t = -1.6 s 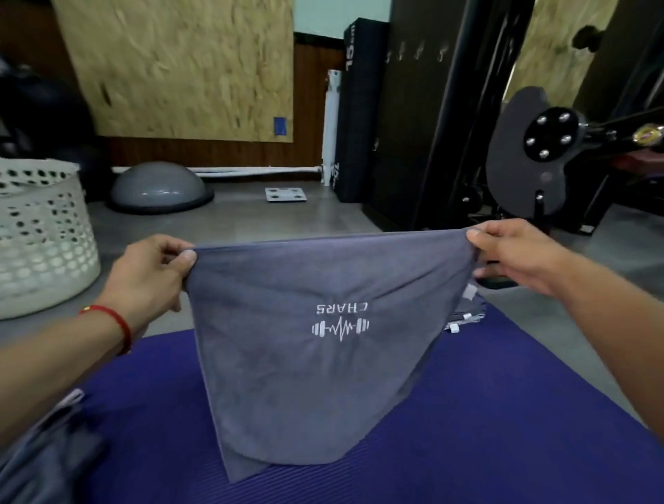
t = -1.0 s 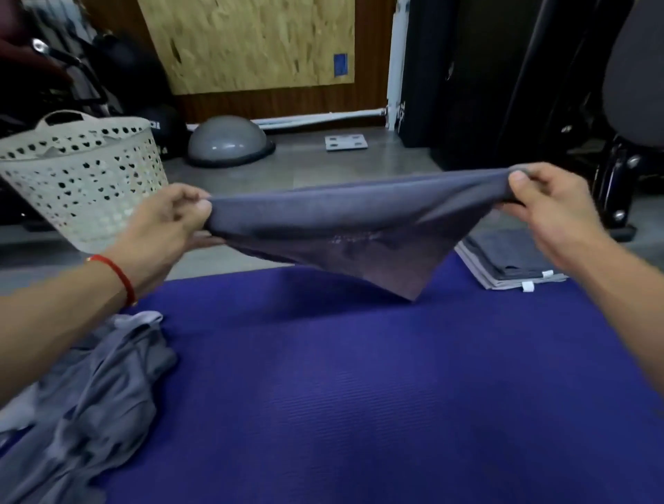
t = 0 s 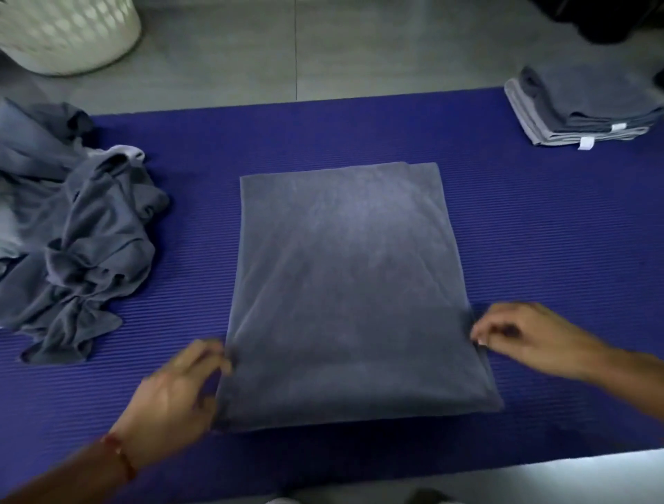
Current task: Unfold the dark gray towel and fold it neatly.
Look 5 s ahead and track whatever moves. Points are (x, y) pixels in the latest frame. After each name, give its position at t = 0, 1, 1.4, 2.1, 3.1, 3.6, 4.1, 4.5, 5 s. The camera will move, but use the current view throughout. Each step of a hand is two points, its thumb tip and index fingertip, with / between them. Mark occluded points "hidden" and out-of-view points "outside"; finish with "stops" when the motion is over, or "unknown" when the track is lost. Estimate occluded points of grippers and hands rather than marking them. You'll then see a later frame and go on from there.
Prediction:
left hand: (208, 399)/(229, 375) (241, 187)/(239, 177) (227, 177)/(226, 171) (281, 332)/(278, 294) (306, 380)/(305, 365) (299, 423)/(308, 412) (246, 303)/(260, 273) (238, 342)/(241, 331) (225, 429)/(238, 403)
right hand: (481, 343)/(473, 346) (433, 165)/(432, 169) (435, 164)/(449, 164) (434, 347)/(427, 308) (403, 392)/(401, 371) (405, 415)/(401, 411) (449, 291)/(443, 264) (468, 333)/(468, 322) (500, 414)/(477, 391)

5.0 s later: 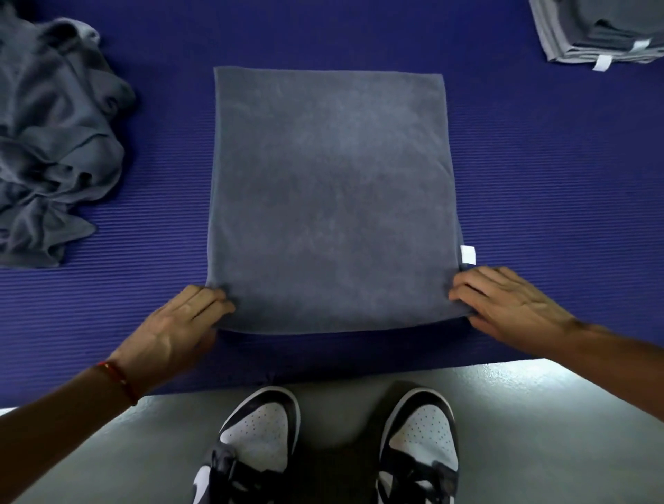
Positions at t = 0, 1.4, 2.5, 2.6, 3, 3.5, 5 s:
dark gray towel with white logo: (334, 203) (333, 238) (337, 235) (337, 234) (303, 234) (269, 238) (327, 218)
left hand: (215, 329)/(226, 308) (204, 179)/(195, 184) (303, 273)/(318, 240) (302, 275)/(317, 239) (297, 168)/(321, 184) (211, 199)/(200, 184) (276, 221)/(273, 220)
right hand: (474, 321)/(457, 301) (442, 174)/(453, 189) (432, 209)/(441, 213) (448, 212)/(446, 219) (314, 189)/(326, 192) (326, 265)/(292, 254) (369, 222)/(401, 220)

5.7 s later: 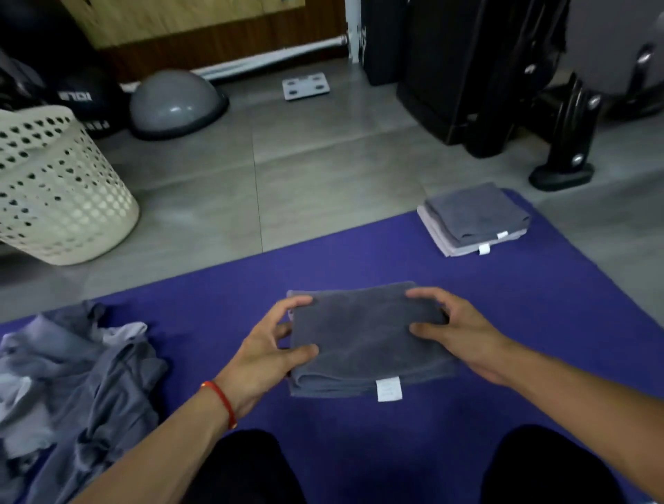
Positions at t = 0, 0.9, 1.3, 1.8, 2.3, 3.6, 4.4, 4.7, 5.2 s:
dark gray towel with white logo: (365, 339) (478, 217) (461, 217) stops
dark gray towel with white logo: (109, 405) (109, 405) (109, 405) (109, 405) (109, 405) (116, 407) (261, 453) (302, 446) (306, 474)
left hand: (317, 350)/(313, 301) (472, 220)/(459, 189) (420, 302)/(409, 263) (357, 421)/(344, 352) (352, 425)/(344, 350) (98, 459)/(92, 427) (208, 458)/(197, 439) (244, 430)/(231, 413) outside/(245, 489)
right hand: (409, 330)/(405, 294) (529, 198)/(515, 181) (471, 268)/(457, 246) (376, 401)/(364, 347) (375, 414)/(362, 349) (218, 469)/(203, 448) (301, 474)/(274, 477) (364, 465)/(341, 471) (311, 449)/(291, 431)

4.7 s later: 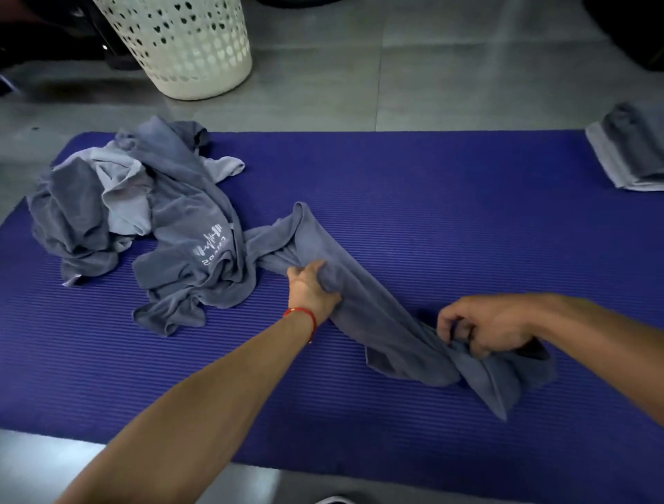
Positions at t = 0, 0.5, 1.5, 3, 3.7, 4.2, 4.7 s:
dark gray towel with white logo: (384, 322) (389, 344) (402, 328) (382, 318) (408, 274) (391, 251) (408, 250)
left hand: (332, 279)/(319, 261) (331, 343)/(342, 318) (350, 398)/(347, 337) (411, 321)/(437, 311) (365, 251)/(375, 216) (452, 328)/(419, 273) (363, 260)/(357, 263)
right hand: (480, 352)/(448, 348) (411, 318)/(387, 295) (425, 275)/(434, 241) (507, 371)/(512, 369) (479, 250)/(458, 246) (472, 173)/(496, 181) (562, 182)/(534, 171)

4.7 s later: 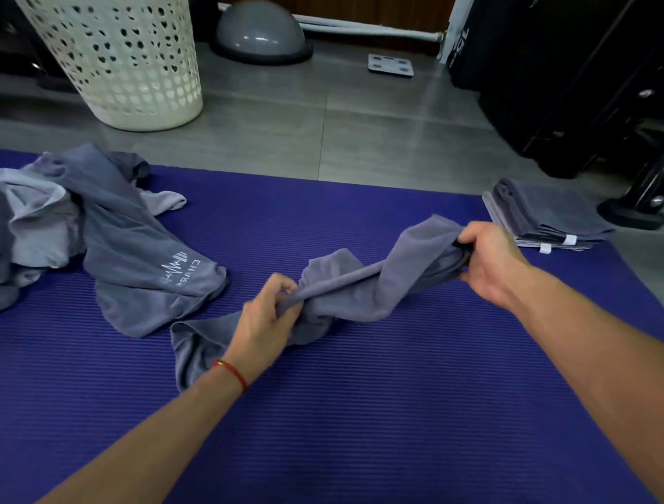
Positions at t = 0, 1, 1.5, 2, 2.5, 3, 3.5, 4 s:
dark gray towel with white logo: (342, 291) (481, 205) (468, 342) (558, 374) (499, 361) (467, 370) (438, 358) (365, 367)
left hand: (300, 300)/(294, 303) outside (490, 232)/(481, 232) outside (385, 341)/(402, 308) (276, 339)/(282, 332) (249, 417)/(239, 374) (214, 434)/(214, 396)
right hand: (458, 239)/(438, 230) outside outside outside (494, 429)/(487, 385) (371, 314)/(377, 320) (310, 322)/(286, 313) (278, 227)/(278, 222)

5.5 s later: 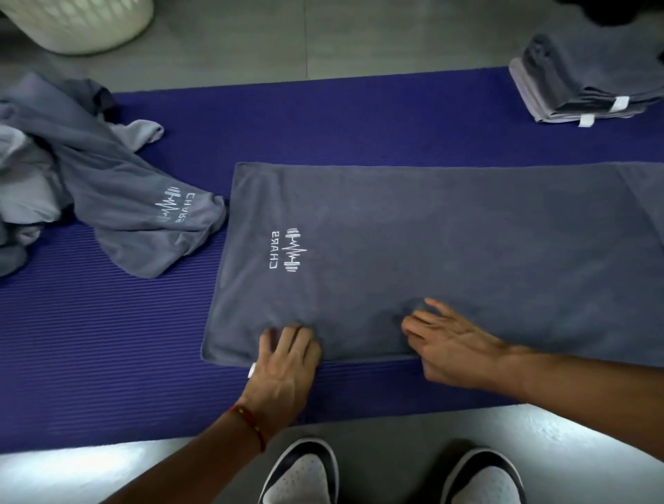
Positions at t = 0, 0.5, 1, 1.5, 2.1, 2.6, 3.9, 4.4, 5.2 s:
dark gray towel with white logo: (456, 260) (444, 260) (444, 272) (474, 267) (477, 257) (442, 247) (423, 248) (514, 263) (573, 263)
left hand: (298, 364)/(308, 356) (254, 379)/(243, 341) (456, 298)/(475, 274) (486, 210)/(483, 181) (471, 207)/(472, 177) (435, 219)/(441, 192) (260, 167)/(277, 162) (386, 144)/(392, 144) outside
right hand: (434, 361)/(427, 353) (399, 371)/(365, 348) (608, 332)/(616, 311) outside (597, 171)/(630, 167) (446, 260)/(472, 244) (241, 325)/(248, 326) (515, 312)/(521, 324) outside

